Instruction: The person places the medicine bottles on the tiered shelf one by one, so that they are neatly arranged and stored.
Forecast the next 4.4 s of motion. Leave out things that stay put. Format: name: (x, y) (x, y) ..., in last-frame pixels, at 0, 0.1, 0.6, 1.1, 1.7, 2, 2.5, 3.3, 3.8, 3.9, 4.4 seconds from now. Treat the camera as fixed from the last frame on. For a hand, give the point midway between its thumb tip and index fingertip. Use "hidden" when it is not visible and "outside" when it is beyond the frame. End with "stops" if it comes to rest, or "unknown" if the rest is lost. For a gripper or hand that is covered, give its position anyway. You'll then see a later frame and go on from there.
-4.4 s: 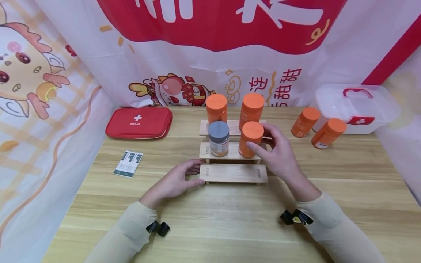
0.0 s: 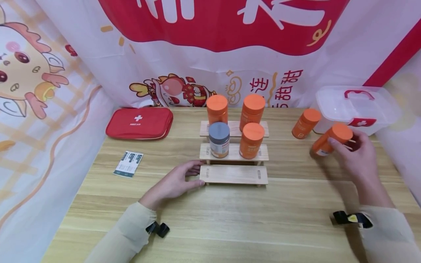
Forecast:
orange medicine bottle with white label: (332, 140) (332, 141) (329, 146) (318, 151) (291, 161) (274, 166) (244, 172) (224, 167) (222, 165) stops
right hand: (334, 131) (333, 132) (329, 137) (319, 143) (290, 155) (273, 162) (242, 169) (220, 164) stops

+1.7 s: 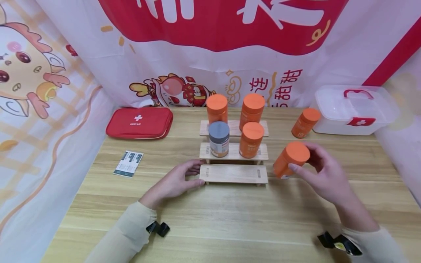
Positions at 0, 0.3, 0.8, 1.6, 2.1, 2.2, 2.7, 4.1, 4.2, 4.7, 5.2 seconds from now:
orange medicine bottle with white label: (291, 160) (274, 165) (244, 171) (224, 167) (221, 165) stops
right hand: (289, 155) (273, 161) (242, 168) (220, 163) (219, 162) (218, 162) (217, 162) (276, 160) (283, 156) (308, 134) (311, 122)

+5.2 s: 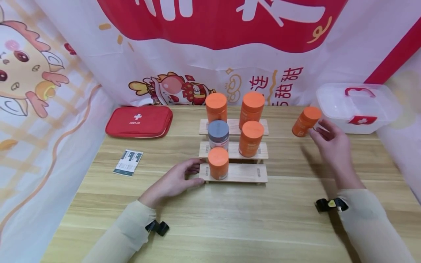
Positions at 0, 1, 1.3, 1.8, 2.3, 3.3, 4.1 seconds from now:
orange medicine bottle: (307, 122) (304, 121) (305, 122) (306, 125) (308, 132) (282, 159) hidden
right hand: (311, 121) (303, 112) (304, 113) (307, 117) (310, 125) (283, 155) unknown

